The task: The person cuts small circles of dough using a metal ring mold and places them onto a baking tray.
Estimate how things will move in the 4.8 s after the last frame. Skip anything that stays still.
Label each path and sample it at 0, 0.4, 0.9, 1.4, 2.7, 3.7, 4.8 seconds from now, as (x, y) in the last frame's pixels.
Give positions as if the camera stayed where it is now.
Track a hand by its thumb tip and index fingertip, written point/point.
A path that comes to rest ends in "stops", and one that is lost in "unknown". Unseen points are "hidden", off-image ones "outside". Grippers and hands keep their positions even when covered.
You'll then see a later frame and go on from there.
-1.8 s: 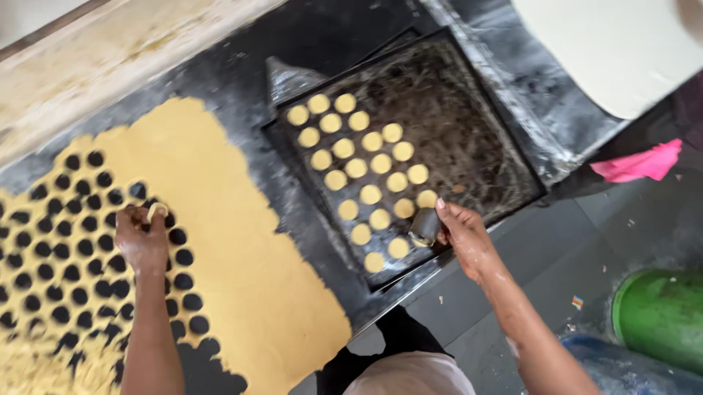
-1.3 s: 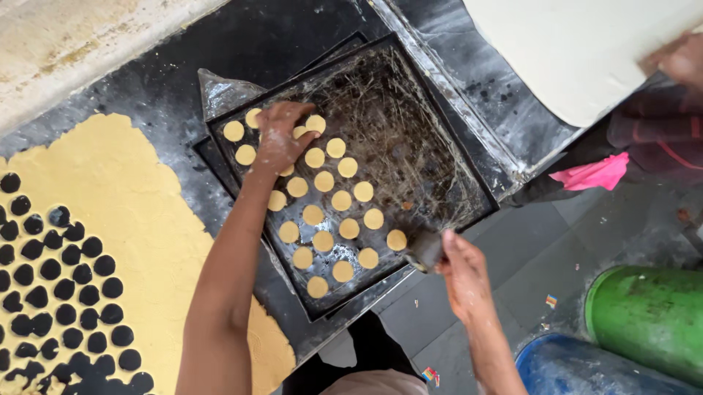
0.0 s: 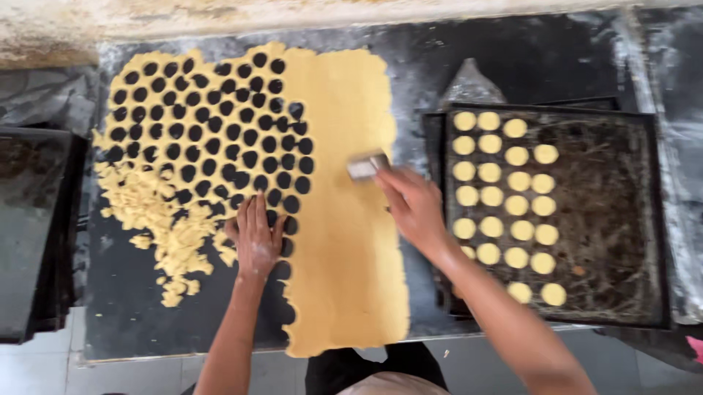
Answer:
metal ring mold: (367, 167) (283, 80) (466, 113) (516, 93) (525, 228) (304, 333) (417, 264)
yellow dough circle: hidden hidden (450, 121) (546, 107) stops
yellow dough circle: hidden hidden hidden hidden (509, 231) (573, 115) (573, 115)
yellow dough circle: hidden hidden hidden hidden hidden (304, 333) (405, 252)
left hand: (284, 215)/(257, 193) (259, 222)/(230, 200) (260, 201)/(230, 181) (265, 214)/(236, 192) (247, 214)/(223, 195) (296, 362)/(266, 294) (243, 300)/(245, 271)
right hand: (384, 183)/(382, 176) (291, 92)/(282, 90) (485, 102)/(474, 115) (528, 99)/(514, 104) (548, 211)/(534, 229) (322, 346)/(312, 340) (437, 258)/(431, 262)

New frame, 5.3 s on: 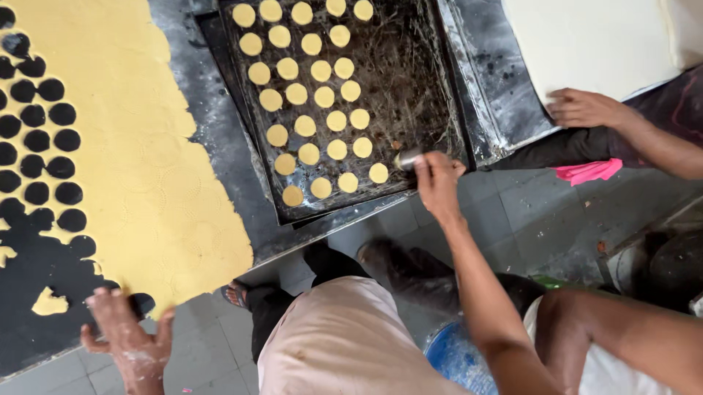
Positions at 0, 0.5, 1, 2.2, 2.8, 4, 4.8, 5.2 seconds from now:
metal ring mold: (410, 160) (266, 214) (140, 283) (479, 180) (407, 153) (334, 146) (98, 240) (144, 211)
yellow dough circle: hidden hidden (140, 283) (415, 135) hidden (383, 150) stops
yellow dough circle: hidden hidden hidden hidden hidden (326, 149) (380, 122) (380, 122)
left hand: (167, 307)/(115, 289) (154, 313)/(142, 294) (123, 310)/(110, 300) (400, 188)/(417, 144) (381, 202)/(389, 170) (108, 250)/(72, 235) (56, 284)/(5, 279) (75, 283)/(20, 278)
right hand: (428, 156)/(429, 166) (271, 214)/(270, 210) (160, 295)/(140, 291) (493, 176)/(480, 189) (415, 155)/(409, 165) (349, 130)/(348, 143) (128, 251)/(108, 247) (135, 199)/(147, 207)

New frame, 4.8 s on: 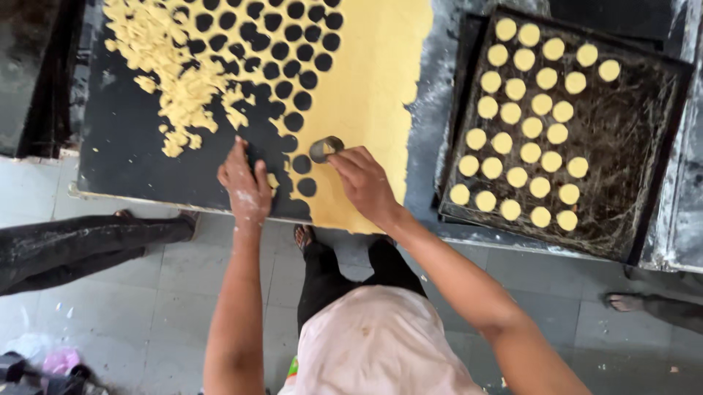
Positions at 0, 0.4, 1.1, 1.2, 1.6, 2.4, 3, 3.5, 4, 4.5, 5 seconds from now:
metal ring mold: (326, 149) (340, 140) (633, 140) (603, 125) (314, 113) (618, 105) (526, 94) (369, 80) (331, 94) (347, 96) (643, 70)
yellow dough circle: hidden (335, 148) (599, 138) stops
yellow dough circle: hidden hidden hidden hidden (312, 112) (601, 104) (614, 114) stops
yellow dough circle: hidden hidden hidden hidden hidden hidden hidden hidden hidden (338, 109) (611, 75)
left hand: (260, 163)/(237, 141) (270, 170)/(245, 147) (292, 173)/(258, 144) (296, 181)/(261, 142) (269, 174)/(245, 150) (266, 144)/(247, 123) (306, 135)/(311, 113) (318, 176)/(322, 147) (259, 109)/(250, 85) (283, 118)/(270, 92) (508, 115)/(525, 87)
right hand: (339, 169)/(331, 158) (341, 127)/(343, 138) (662, 137)/(641, 143) (615, 130)/(596, 142) (326, 138)/(317, 124) (632, 108)/(612, 122) (543, 90)/(531, 110) (384, 70)/(372, 72) (331, 106)/(332, 99) (346, 78)/(348, 91) (684, 68)/(658, 84)

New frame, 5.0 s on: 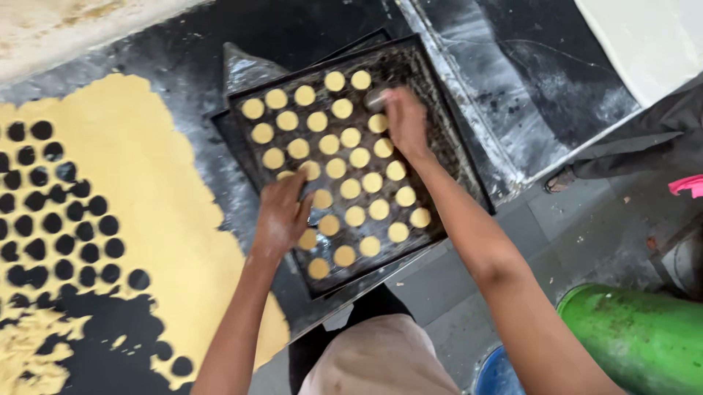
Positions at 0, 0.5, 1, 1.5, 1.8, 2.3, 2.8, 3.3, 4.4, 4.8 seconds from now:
metal ring mold: (378, 100) (452, 135) (308, 183) (150, 264) (166, 235) (437, 53) (462, 92) (165, 241) (424, 55) (148, 208)
yellow dough circle: hidden hidden hidden (149, 264) (158, 250) (419, 53) (403, 59) (387, 64) stops
left hand: (310, 198)/(303, 173) (368, 119)/(384, 69) (273, 194)/(262, 170) (117, 313)/(72, 306) (116, 309)/(69, 298) (341, 141)/(339, 113) (400, 79)/(409, 41) (132, 314)/(84, 314) unknown
right hand: (399, 87)/(398, 100) (470, 126)/(457, 144) (318, 193)/(319, 189) (164, 277)/(149, 272) (162, 219)/(175, 231) (458, 47)/(452, 60) (480, 92)/(468, 99) (193, 254)/(171, 248) (428, 62)/(420, 72) (173, 221)/(162, 215)

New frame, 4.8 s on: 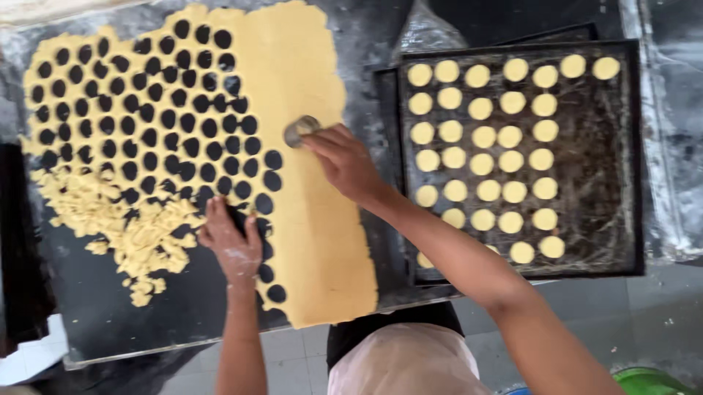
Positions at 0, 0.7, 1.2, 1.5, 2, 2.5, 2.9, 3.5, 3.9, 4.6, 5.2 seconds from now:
metal ring mold: (301, 132) (416, 125) (698, 125) (670, 143) (327, 117) (264, 87) (577, 83) (687, 163) (481, 144) (240, 51) (630, 121)
yellow dough circle: hidden (402, 133) (615, 81) (594, 78) (600, 76) stops
yellow dough circle: hidden hidden hidden hidden hidden (256, 96) (559, 86) (612, 71) (645, 76) stops
left hand: (250, 217)/(217, 200) (258, 206)/(236, 190) (589, 102)/(642, 55) (592, 93)/(629, 41) (256, 169)/(228, 151) (236, 177)/(205, 157) (349, 121)/(344, 93) (602, 86)/(643, 27) (366, 134)/(349, 105) (227, 177)/(195, 157) (490, 149)/(497, 121)
right hand: (317, 151)/(310, 142) (434, 107)/(428, 125) outside/(685, 135) (696, 144)/(662, 155) (344, 132)/(335, 123) (266, 79)/(269, 85) (595, 78)/(571, 97) outside/(676, 173) (492, 154)/(487, 149) (239, 42)/(247, 49) (668, 119)/(655, 134)

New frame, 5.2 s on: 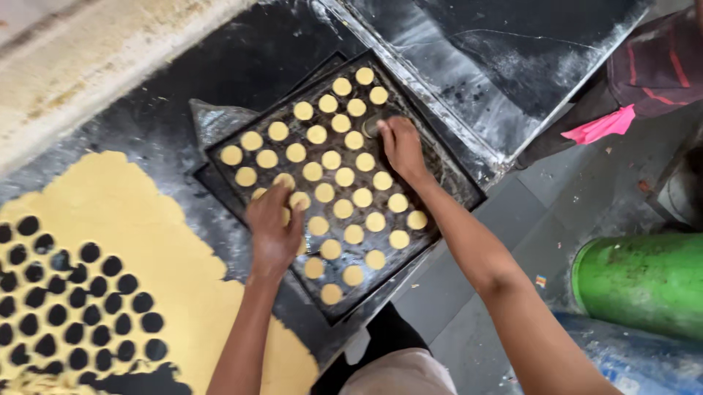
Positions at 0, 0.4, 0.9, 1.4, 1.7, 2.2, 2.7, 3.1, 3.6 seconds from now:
metal ring mold: (373, 127) (414, 128) (194, 229) (51, 226) (132, 242) (403, 111) (414, 139) (251, 205) (11, 223)
yellow dough circle: (368, 129) (355, 123) (362, 121) (362, 121) (362, 121) (362, 121) (362, 121) (362, 121) hidden
yellow dough circle: hidden hidden hidden hidden (140, 257) (390, 115) (388, 99) (388, 99) hidden
left hand: (299, 206)/(285, 187) (366, 133)/(354, 96) (178, 309)/(143, 309) (126, 358)/(82, 365) (120, 364)/(93, 361) (360, 165)/(351, 134) (361, 139)/(350, 104) (82, 275)/(32, 276) outside
right hand: (388, 115)/(394, 125) (427, 123)/(419, 134) (212, 231)/(209, 226) (72, 230)/(65, 233) (116, 223)/(148, 229) (414, 104)/(413, 113) (422, 136)/(414, 146) (264, 212)/(261, 208) (41, 233)/(15, 231)

